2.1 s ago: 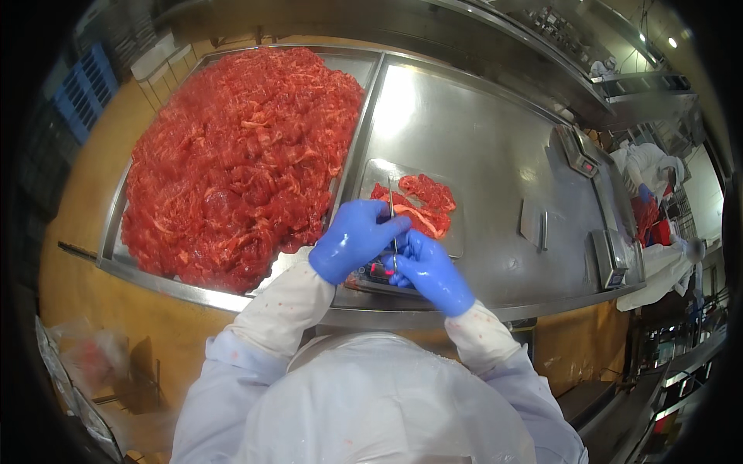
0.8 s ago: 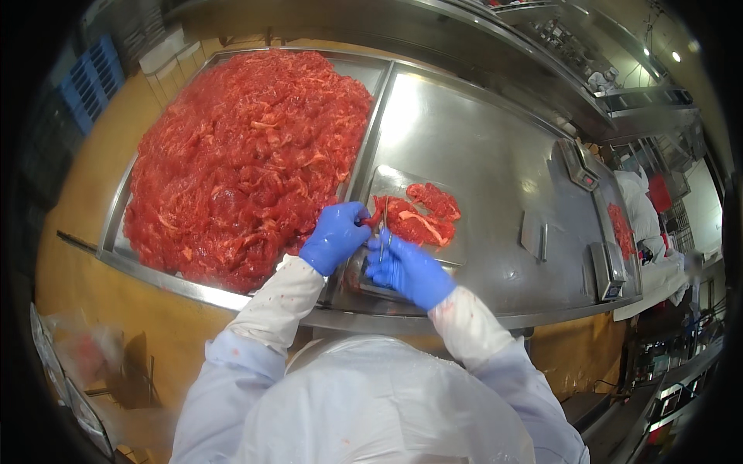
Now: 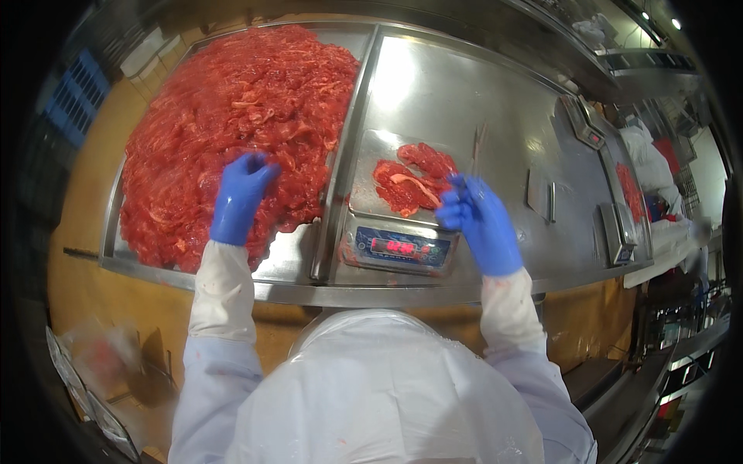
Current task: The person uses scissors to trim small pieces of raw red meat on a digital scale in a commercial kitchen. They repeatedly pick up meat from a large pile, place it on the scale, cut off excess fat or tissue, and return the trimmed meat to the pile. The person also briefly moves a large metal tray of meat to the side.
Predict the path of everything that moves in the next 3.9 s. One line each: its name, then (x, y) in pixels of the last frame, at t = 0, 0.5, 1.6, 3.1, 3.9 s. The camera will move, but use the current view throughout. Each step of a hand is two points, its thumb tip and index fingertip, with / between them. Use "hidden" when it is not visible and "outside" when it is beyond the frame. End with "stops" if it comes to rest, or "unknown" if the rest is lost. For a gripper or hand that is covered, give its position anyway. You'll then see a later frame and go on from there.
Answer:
metal scissors: (475, 158) (491, 171) (453, 134) (487, 183) (483, 223)
left hand: (273, 169)/(274, 165) (327, 145)/(326, 135) (368, 196)/(362, 138) (308, 158)/(292, 131) (309, 206)/(307, 205)
right hand: (470, 186)/(448, 186) (472, 190)/(461, 185) (445, 144)/(451, 133) (481, 196)/(483, 190) (474, 242)/(481, 241)

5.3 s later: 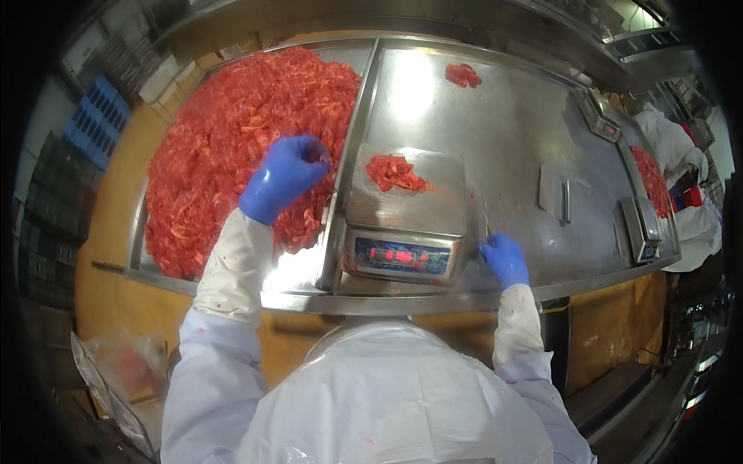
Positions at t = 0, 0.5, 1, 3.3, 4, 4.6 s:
metal scissors: (486, 223) (487, 227) (485, 227) (515, 211) (440, 246) (388, 221)
portion of small red meat scraps: (395, 174) (395, 174) (395, 174) (395, 174) (410, 192) (408, 192)
left hand: (327, 163)/(325, 165) (379, 164)/(386, 156) (324, 169)/(322, 163) (302, 220)/(299, 217) (369, 200)/(368, 197) (372, 207)/(369, 204)
right hand: (482, 246)/(492, 242) (481, 249)/(491, 244) (480, 249)/(489, 246) (506, 234)/(500, 223) (438, 266)/(430, 263) (384, 243)/(379, 251)

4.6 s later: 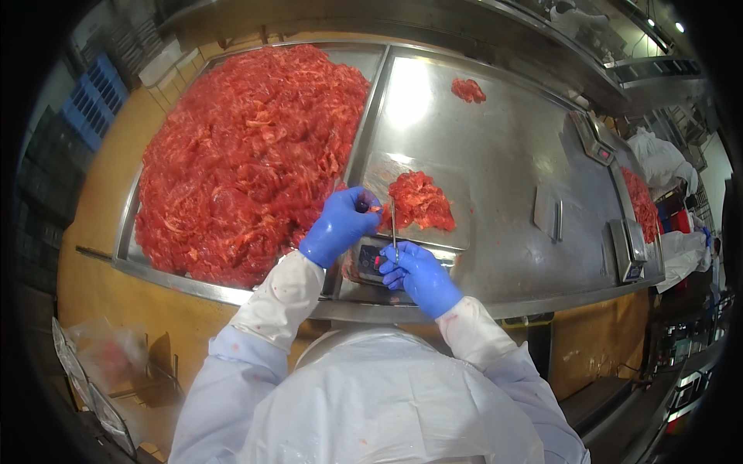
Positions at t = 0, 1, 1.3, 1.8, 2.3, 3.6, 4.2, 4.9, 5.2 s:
metal scissors: (395, 230) (446, 173) (499, 194) hidden hidden (475, 204) (474, 181) (396, 250) (394, 257)
portion of small red meat scraps: (418, 203) (418, 201) (443, 210) (497, 235) (497, 90) stops
portion of wide red meat slices: hidden hidden hidden hidden hidden (444, 190) (429, 192) (413, 202) (419, 202)
left hand: (380, 215)/(377, 212) (381, 231)/(381, 158) (444, 239)/(445, 161) (511, 225)/(507, 174) (291, 209)/(269, 179) (417, 166)/(423, 152) (394, 189)/(397, 175) (364, 227)/(363, 216) (389, 184)/(384, 172)
right hand: (390, 251)/(383, 259) (439, 185)/(446, 174) (477, 205)/(482, 186) (522, 223)/(506, 213) (516, 135)/(505, 134) (468, 224)/(477, 217) (468, 192)/(466, 180) (408, 273)/(403, 281) (395, 278)/(395, 286)

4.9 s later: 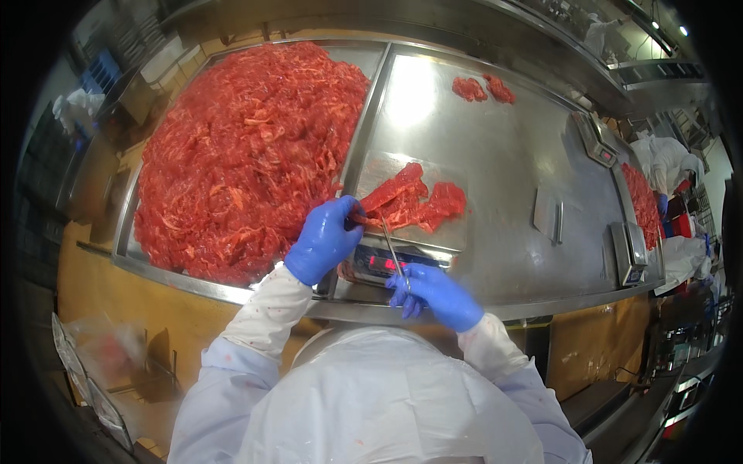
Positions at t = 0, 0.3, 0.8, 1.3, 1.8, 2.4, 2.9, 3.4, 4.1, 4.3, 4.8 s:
metal scissors: (391, 249) (389, 257) (386, 245) (393, 241) (388, 229) (383, 217) (495, 207) (454, 176) (400, 246) (396, 257) (393, 215)
left hand: (360, 226)/(359, 214) (386, 183)/(381, 170) (368, 202)/(369, 195) (364, 214)/(367, 204) (366, 215)/(368, 207) (373, 220)/(367, 213) (281, 172)/(274, 164) (409, 217)/(410, 174) (373, 223)/(375, 218) stops
right hand: (402, 274)/(398, 281) (389, 278)/(390, 286) (398, 266)/(391, 276) (395, 256)/(388, 265) (390, 243)/(381, 250) (396, 227)/(383, 238) (502, 220)/(483, 221) (455, 173)/(455, 167) (403, 269)/(397, 276) (400, 274)/(394, 279) (396, 238)/(386, 243)

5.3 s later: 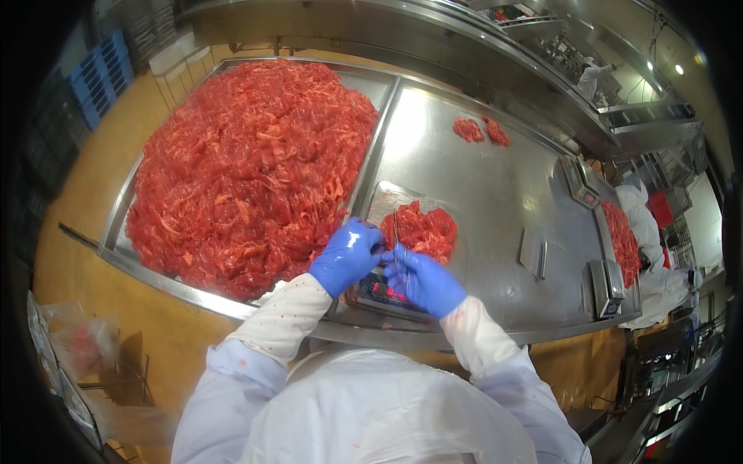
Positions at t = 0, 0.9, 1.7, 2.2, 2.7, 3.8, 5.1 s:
metal scissors: (396, 235) (509, 249) (397, 289) (391, 254) (390, 261) (492, 250) (400, 261)
left hand: (378, 250)/(378, 242) (306, 201)/(303, 189) (373, 240)/(368, 234) (371, 236)/(366, 229) (371, 235)/(366, 228) (325, 249)/(331, 245) (387, 221)/(393, 218)
right hand: (399, 243)/(385, 252) (512, 262)/(494, 260) (404, 308)/(396, 317) (392, 277)/(384, 285) (394, 273)/(383, 282) (499, 269)/(478, 269) (408, 280)/(392, 288)

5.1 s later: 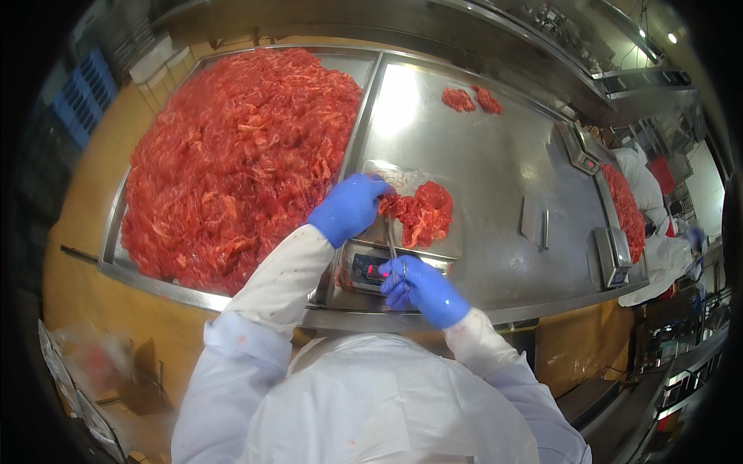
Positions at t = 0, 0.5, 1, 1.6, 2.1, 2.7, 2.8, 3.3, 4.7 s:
metal scissors: (391, 241) (381, 231) (431, 220) (434, 192) (448, 189) (469, 202) (486, 210) (508, 235) (513, 231)
left hand: (375, 201)/(381, 196) (359, 223)/(358, 216) (299, 202)/(298, 200) (414, 234)/(406, 178) (315, 230)/(320, 216) (334, 236)/(332, 232) (358, 211)/(360, 209) (326, 208)/(326, 203) (349, 191)/(346, 173)
right hand: (400, 260)/(386, 269) (379, 244)/(369, 252) (437, 239)/(422, 245) (442, 188)/(444, 179) (432, 218)/(423, 202) (462, 230)/(445, 219) (478, 235)/(458, 225) (501, 257)/(481, 246) (501, 254)/(486, 243)

